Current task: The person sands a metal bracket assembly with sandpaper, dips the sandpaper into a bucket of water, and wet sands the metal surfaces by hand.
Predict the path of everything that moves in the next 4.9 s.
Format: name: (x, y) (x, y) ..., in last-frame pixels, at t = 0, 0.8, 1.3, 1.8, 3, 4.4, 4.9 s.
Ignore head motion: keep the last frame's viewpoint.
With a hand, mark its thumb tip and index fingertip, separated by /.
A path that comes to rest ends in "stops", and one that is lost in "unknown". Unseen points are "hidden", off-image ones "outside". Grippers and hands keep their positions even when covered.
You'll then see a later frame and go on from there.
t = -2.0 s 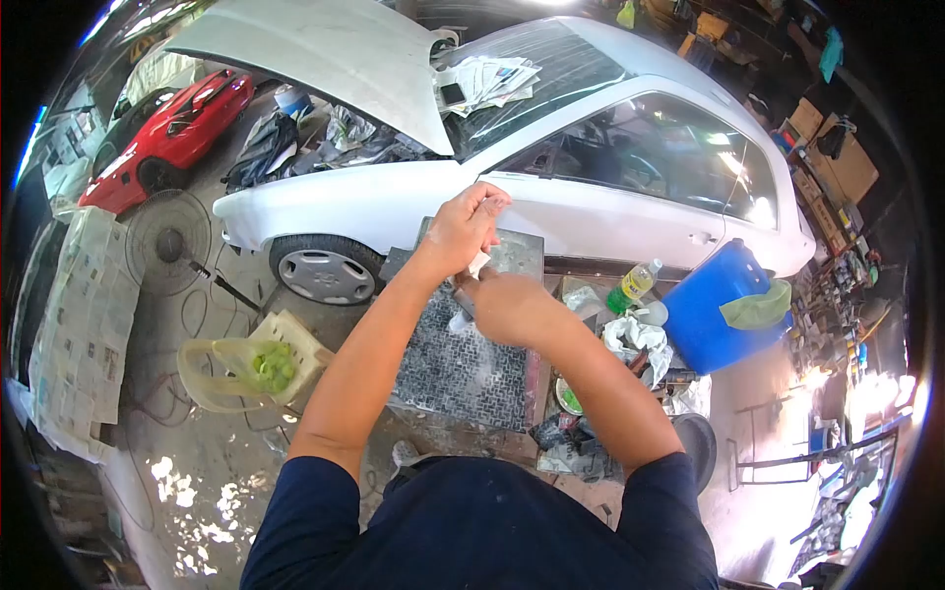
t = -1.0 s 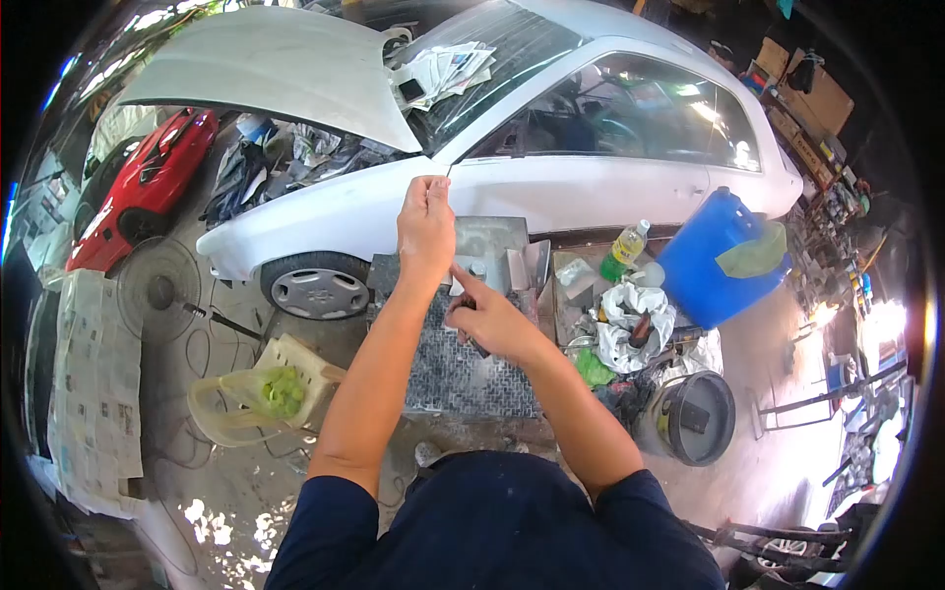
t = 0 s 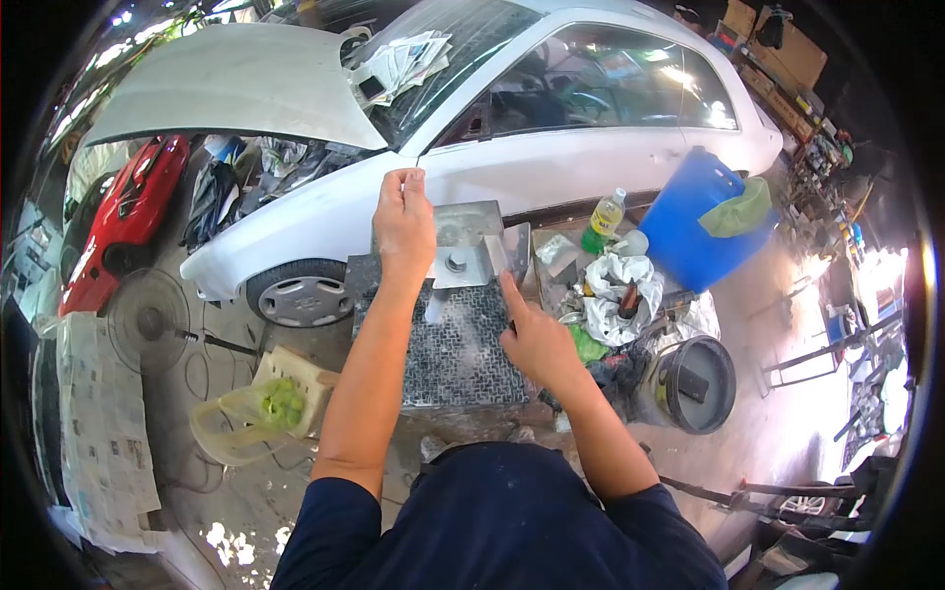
metal bracket assembly: (458, 263) (439, 259) (429, 259) (428, 253) (433, 254) (471, 319) (465, 328)
small folded sandpaper strip: (511, 324) (489, 307) (502, 310) (511, 303) (486, 267) (498, 346) (472, 329)
dark sandpaper sheet: hidden hidden hidden hidden (389, 242) (456, 276) (447, 283)
left hand: (415, 172)/(422, 184) (380, 174)/(390, 179) (354, 184)/(369, 190) (393, 188)/(394, 186) (419, 246)/(392, 199) (471, 283)/(458, 268) (449, 299)/(439, 272)
right hand: (512, 334)/(509, 275) (490, 317)/(486, 262) (492, 318)/(504, 300) (501, 312)/(506, 292) (484, 284)/(484, 248) (486, 351)/(484, 368) (463, 349)/(482, 338)

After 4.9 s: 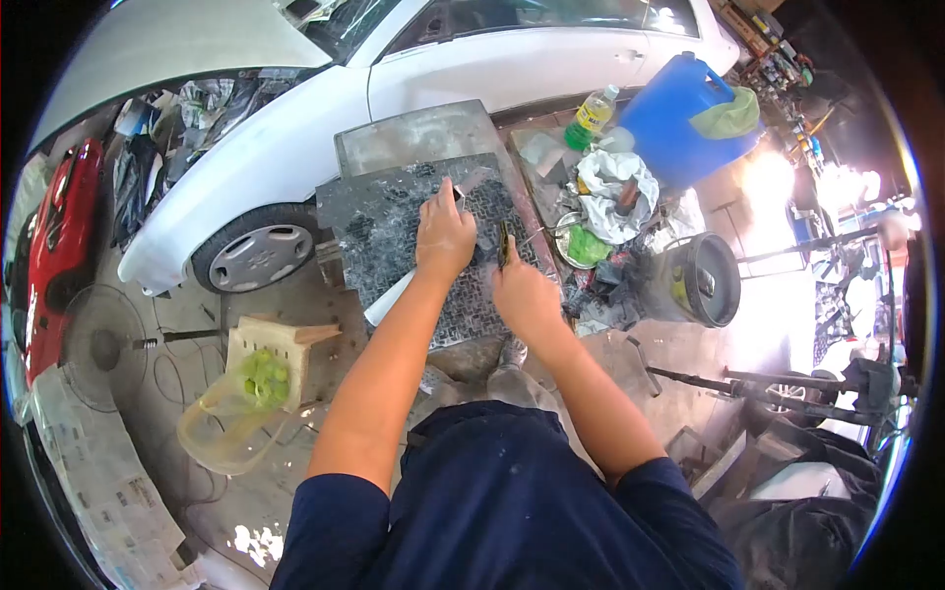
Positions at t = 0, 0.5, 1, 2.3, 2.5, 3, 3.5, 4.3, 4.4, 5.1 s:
metal bracket assembly: (478, 243) (486, 233) (500, 228) stops
small folded sandpaper strip: (503, 243) (496, 242) (495, 241) (577, 449) (581, 443) (583, 446) (609, 430) (647, 319) hidden hidden
dark sandpaper sheet: (456, 193) hidden hidden (498, 246) (501, 246) (510, 247) (518, 249) (499, 244) (497, 239) (623, 338)
left hand: (464, 212)/(444, 182) (466, 211)/(449, 178) (467, 209)/(451, 176) (510, 253)/(511, 242) (511, 252)/(518, 246) (512, 257)/(521, 250) (516, 251)/(512, 244) (510, 247)/(503, 241) (509, 246)/(502, 239) (630, 337)/(622, 322)
right hand: (500, 268)/(514, 252) (507, 275)/(519, 241) (508, 272)/(520, 239) (566, 458)/(566, 459) (574, 454)/(573, 455) (574, 456)/(578, 453) (600, 443)/(601, 442) (648, 328)/(651, 308) (679, 341)/(671, 328) (682, 285)/(678, 286)

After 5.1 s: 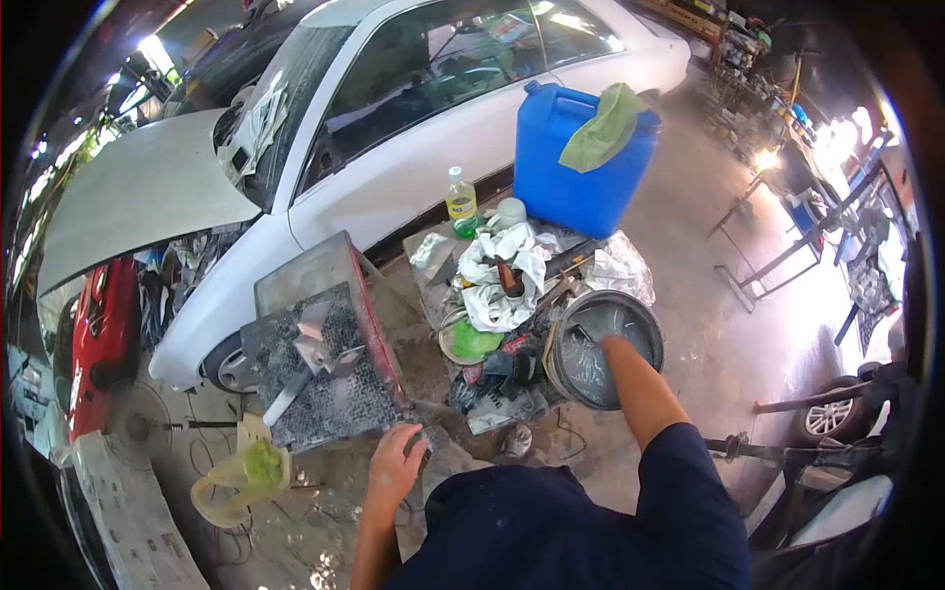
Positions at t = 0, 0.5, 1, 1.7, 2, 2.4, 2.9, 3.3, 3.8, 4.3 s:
dark sandpaper sheet: (415, 444) (423, 435) (499, 390) (620, 342) (627, 337) (619, 328) (616, 336) stops
black rectangular sanding block: (591, 356) (589, 360) (591, 364) (643, 377) (643, 377) (643, 377) hidden hidden hidden hidden
left hand: (424, 443)/(417, 428) (434, 434)/(429, 418) (507, 399)/(506, 380) (612, 357)/(608, 332) (623, 346)/(615, 326) (606, 313)/(605, 320) (598, 364)/(597, 354) (616, 358)/(610, 327) (625, 349)/(613, 341) (613, 341)/(611, 329)
right hand: (596, 358)/(598, 358) (589, 368)/(591, 373) (580, 362)/(579, 372) (633, 324)/(633, 324) (649, 329)/(641, 330) (650, 325)/(637, 319) (602, 351)/(606, 351) (621, 343)/(621, 346) (618, 358)/(621, 331) (632, 346)/(632, 333)

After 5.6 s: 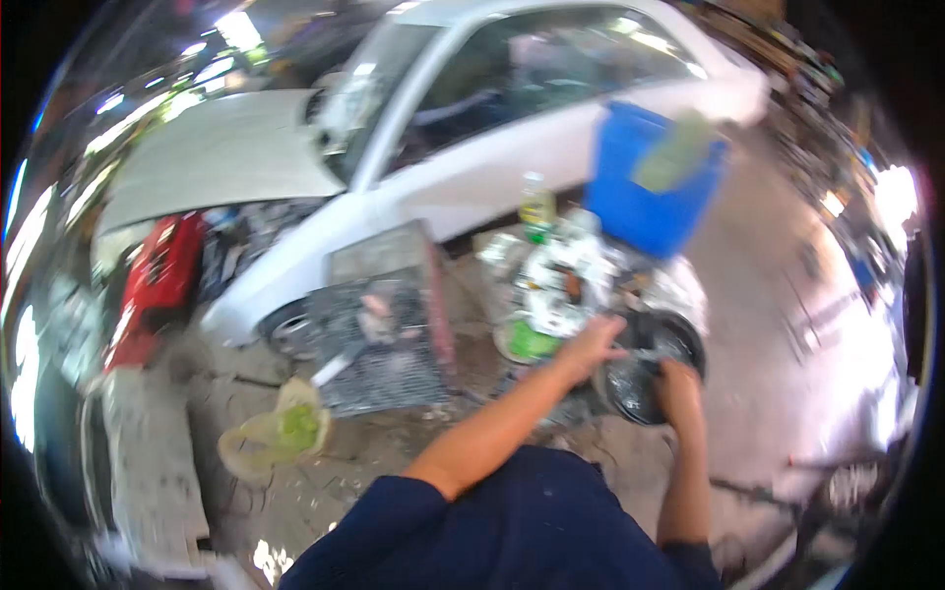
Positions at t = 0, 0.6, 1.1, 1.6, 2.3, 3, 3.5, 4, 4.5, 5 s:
metal bracket assembly: (374, 327) (374, 327) (374, 327) (374, 327) (374, 327) (374, 327) (378, 322) (325, 282) (329, 294) (313, 301)
dark sandpaper sheet: (635, 336) (657, 322) (654, 329) (647, 327) (666, 336) (656, 354) (644, 366) (550, 344) (377, 301) (293, 317)
black rectangular sanding block: hidden (661, 360) (678, 354) (674, 359) (666, 361) (656, 365) (643, 372) (549, 356) (360, 318) (293, 345)
left hand: (625, 347)/(622, 327) (644, 322)/(639, 326) (640, 332)/(643, 329) (623, 313)/(634, 316) (654, 345)/(654, 329) (526, 288)/(518, 255) (392, 294)/(384, 283) (283, 268)/(273, 249) (289, 281)/(289, 279) (277, 301)/(283, 278)
right hand: (663, 377)/(662, 366) (680, 342)/(695, 314) (682, 342)/(702, 319) (676, 352)/(697, 327) (672, 349)/(687, 321) (656, 361)/(670, 342) (644, 377)/(653, 366) (676, 338)/(683, 324) (380, 313)/(394, 279) (293, 316)/(312, 307)

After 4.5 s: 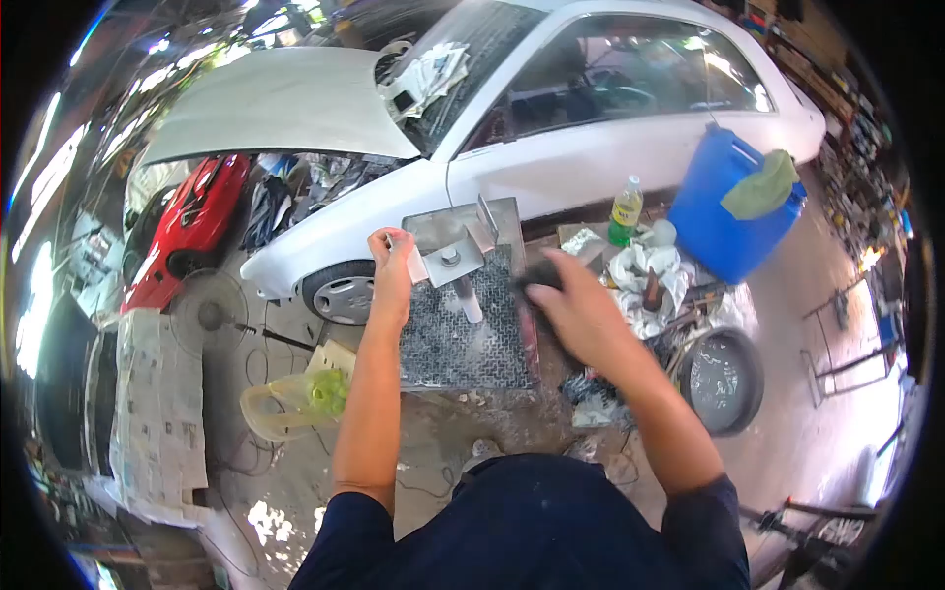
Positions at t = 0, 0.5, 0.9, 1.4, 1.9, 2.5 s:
metal bracket assembly: (450, 258) (433, 263) (431, 276) (448, 263) (454, 253) (457, 268)
dark sandpaper sheet: (537, 276) (399, 277) (396, 289) (409, 271) (434, 252) (432, 263)
black rectangular sanding block: (543, 292) (413, 308) (403, 325) (418, 300) (444, 283) (437, 298)
left hand: (401, 236)/(397, 234) (384, 256)/(386, 233) (381, 262)/(379, 230) (403, 242)/(400, 217) (410, 218)/(424, 194) (422, 230)/(433, 197)
right hand: (545, 290)/(554, 256) (403, 277)/(424, 270) (400, 286)/(421, 278) (416, 266)/(438, 245) (441, 254)/(453, 245) (443, 266)/(453, 257)

